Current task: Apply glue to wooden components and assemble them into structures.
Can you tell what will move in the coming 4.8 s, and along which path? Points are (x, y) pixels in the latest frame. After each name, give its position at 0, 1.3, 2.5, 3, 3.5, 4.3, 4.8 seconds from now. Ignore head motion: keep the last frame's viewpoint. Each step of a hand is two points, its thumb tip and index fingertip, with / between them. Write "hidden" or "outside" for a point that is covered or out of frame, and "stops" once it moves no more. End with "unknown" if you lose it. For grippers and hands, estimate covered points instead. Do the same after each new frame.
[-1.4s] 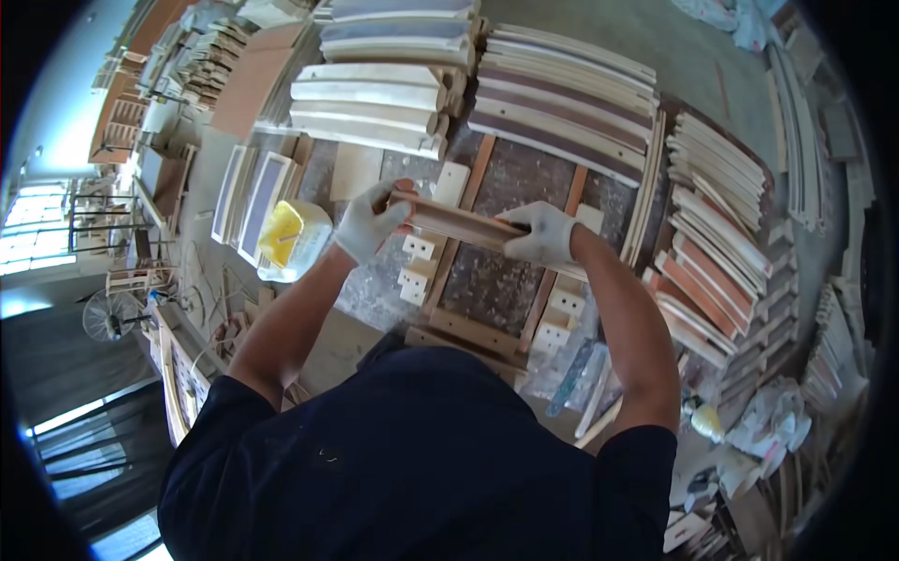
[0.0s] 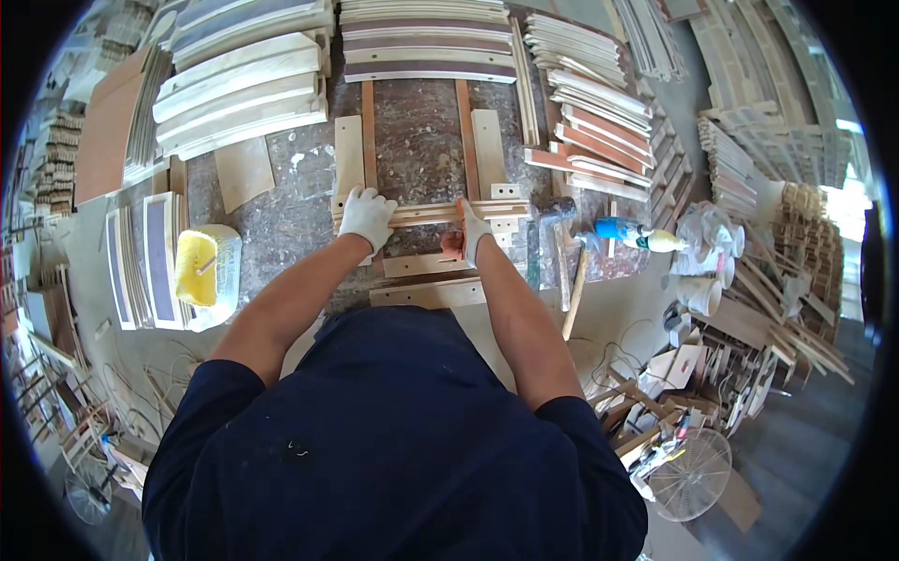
glue bottle with green label: (657, 241) (649, 241) (616, 351) (492, 293) (405, 269) (404, 269) (488, 261)
left hand: (387, 225)/(387, 210) (386, 229)/(377, 202) (421, 233)/(415, 214) (431, 269)/(419, 256) (408, 258)/(425, 284) (403, 258)/(412, 269) (486, 251)/(484, 264)
right hand: (458, 202)/(453, 222) (636, 232)/(648, 245) (618, 357)/(616, 341) (506, 285)/(498, 267) (418, 253)/(419, 239) (410, 255)/(413, 236) (497, 251)/(495, 239)

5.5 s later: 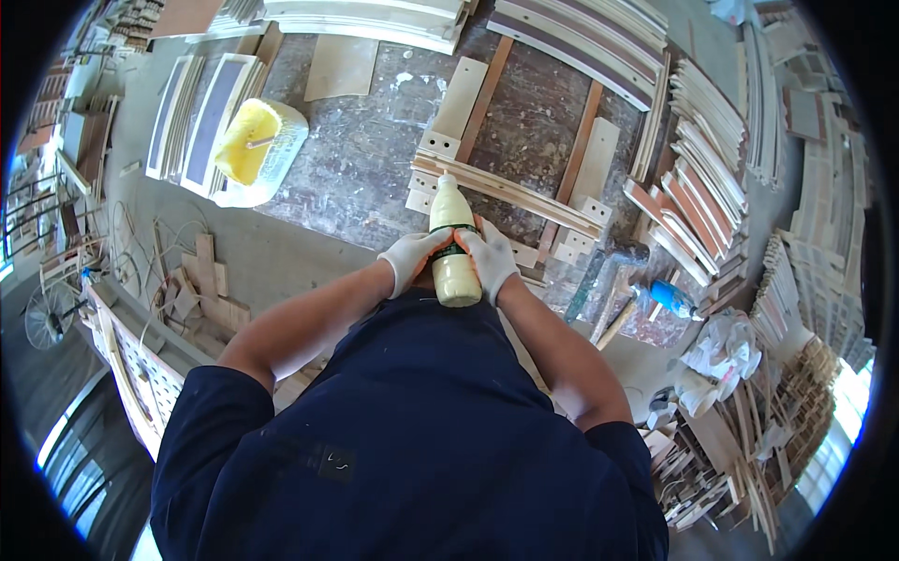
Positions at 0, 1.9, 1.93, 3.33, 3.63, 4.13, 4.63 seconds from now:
glue bottle with green label: (454, 243) (665, 350) (663, 348) (666, 317) (671, 313) stops
left hand: (447, 232)/(452, 243) (602, 318)/(605, 298) (593, 308)/(595, 288) (389, 244)/(384, 235) (389, 243)/(384, 233) (389, 234)/(386, 224) (401, 219)/(397, 208)
right hand: (460, 233)/(460, 220) (664, 347)/(674, 347) (663, 343)/(673, 343) (671, 313)/(676, 318) (676, 309)/(681, 317) (676, 322)/(680, 322) (648, 326)/(649, 325)

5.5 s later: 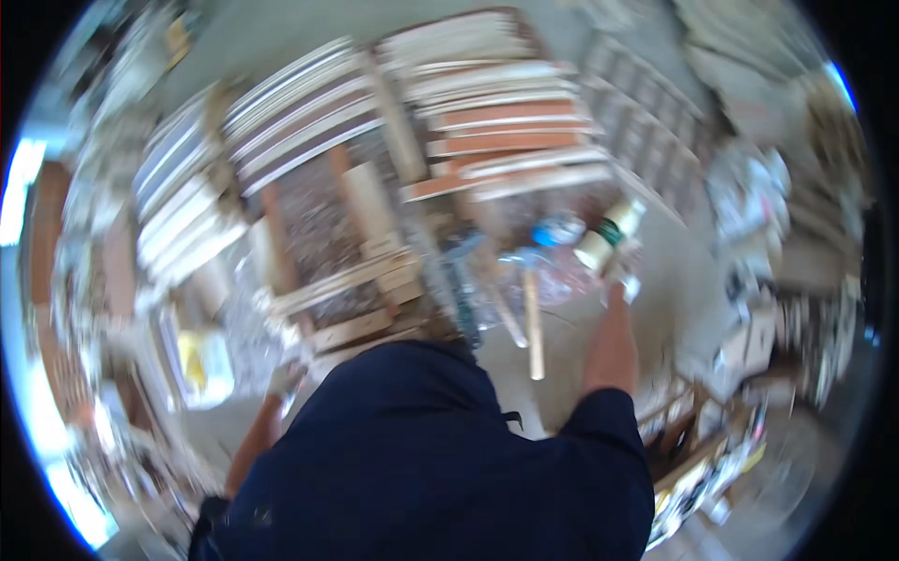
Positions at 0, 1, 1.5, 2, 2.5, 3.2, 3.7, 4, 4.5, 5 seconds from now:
grooved wooden rail: (341, 283) (341, 283) (341, 283) (341, 283) (341, 283) (335, 282) (356, 267) (370, 258) (351, 265) (304, 308)
cut-open plastic glue jug: (202, 366) (202, 366) (212, 360) (220, 360) stops
wooden glue applicator stick: (194, 355) (194, 355) (203, 347) (197, 351) (195, 336) (250, 319) (246, 320) (241, 328) (224, 337) (209, 364)
left hand: (305, 366)/(304, 361) (242, 389)/(235, 399) (251, 379)/(245, 380) (258, 378)/(252, 378) (284, 384)/(288, 377) (351, 274)/(342, 257) (364, 252)/(360, 237) (374, 242)/(373, 229) (365, 261)/(366, 249) (316, 346)/(312, 335)
right hand: (618, 261)/(615, 260) (344, 301)/(347, 298) (223, 340)/(212, 333) (215, 345)/(213, 340) (203, 310)/(206, 307) (275, 303)/(272, 297) (271, 306)/(271, 300) (269, 312)/(264, 308) (253, 317)/(246, 316) (220, 354)/(216, 351)

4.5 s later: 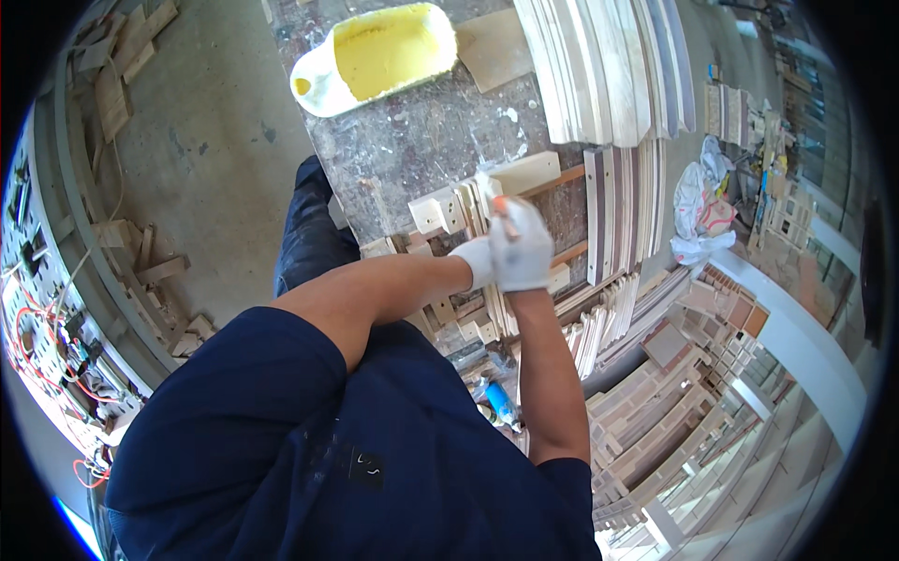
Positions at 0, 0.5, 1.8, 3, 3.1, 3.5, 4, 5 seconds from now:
grooved wooden rail: (489, 261) (491, 285) (494, 281) (486, 270) (485, 270) (484, 267) (492, 270) (492, 270)
cut-open plastic glue jug: (375, 59) (375, 59) (375, 59) (375, 59) (375, 59) (375, 59) (375, 59) (425, 33)
wooden glue applicator stick: (497, 205) (406, 71) (511, 360) (501, 337) (498, 335) (525, 359) (466, 158) (417, 47)
left hand: (488, 270)/(496, 264) (430, 271)/(439, 258) (473, 272)/(498, 263) (472, 256)/(489, 254) (472, 256)/(488, 254) (473, 256)/(488, 255) (384, 241)/(393, 222) (336, 58)/(336, 42)
right hand: (496, 223)/(495, 203) (400, 68)/(401, 53) (516, 372)/(522, 368) (509, 352)/(512, 348) (506, 348)/(508, 345) (536, 375)/(538, 370) (500, 221)/(506, 200) (443, 294)/(459, 282)

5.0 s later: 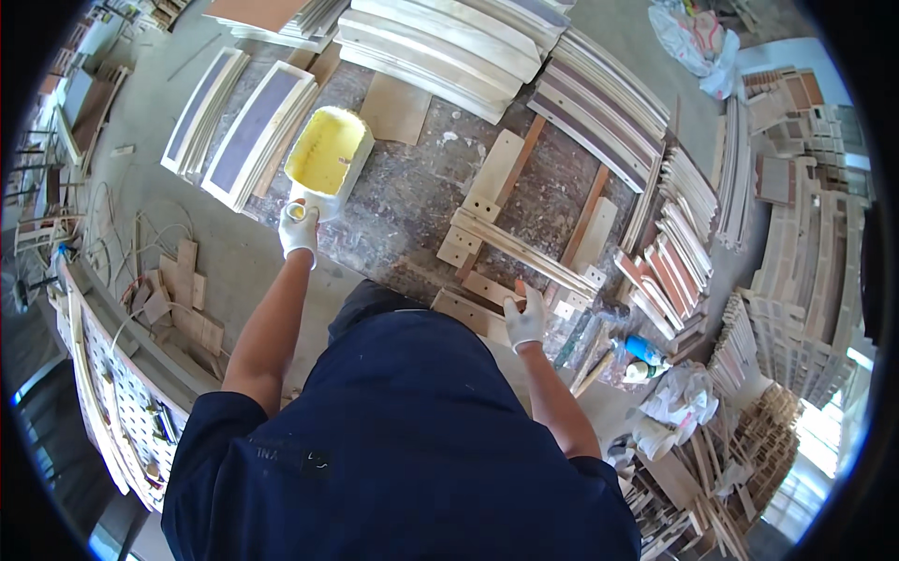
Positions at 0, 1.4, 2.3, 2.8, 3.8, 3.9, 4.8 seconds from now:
left hand: (307, 214)/(298, 204) (147, 226)/(149, 224) (113, 97)/(116, 99) (118, 63)/(118, 71) outside/(132, 4) outside/(130, 5) unknown
right hand: (505, 298)/(512, 281) (149, 178)/(148, 173) (205, 95)/(207, 96) outside outside outside unknown

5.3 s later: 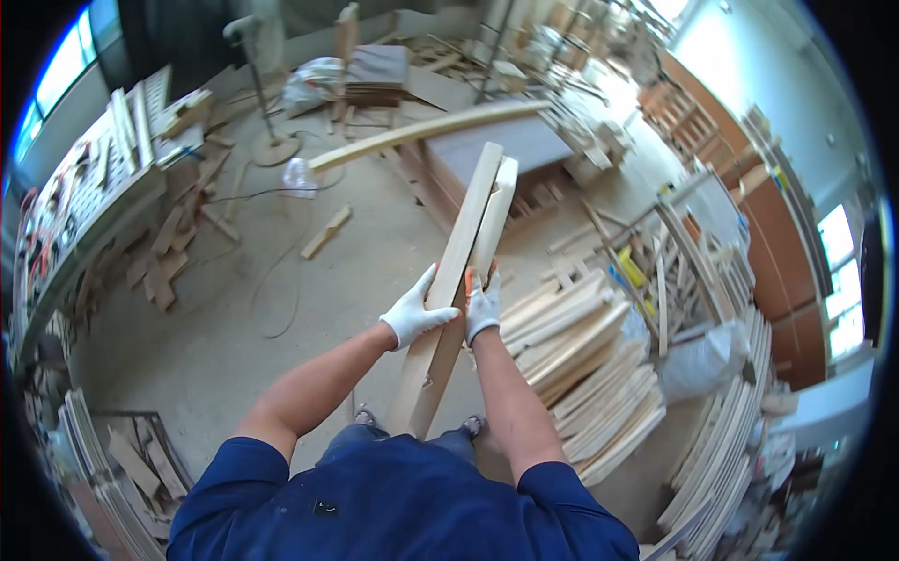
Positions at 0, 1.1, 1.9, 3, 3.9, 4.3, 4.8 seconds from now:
bundle of tapered wooden boards: (452, 288) (118, 249) (38, 334) hidden (99, 499) stops
left hand: (451, 314)/(433, 273) (100, 267)/(96, 267) (36, 331)/(33, 352) unknown
right hand: (474, 271)/(496, 259) (101, 226)/(102, 228) (29, 314)/(28, 323) unknown

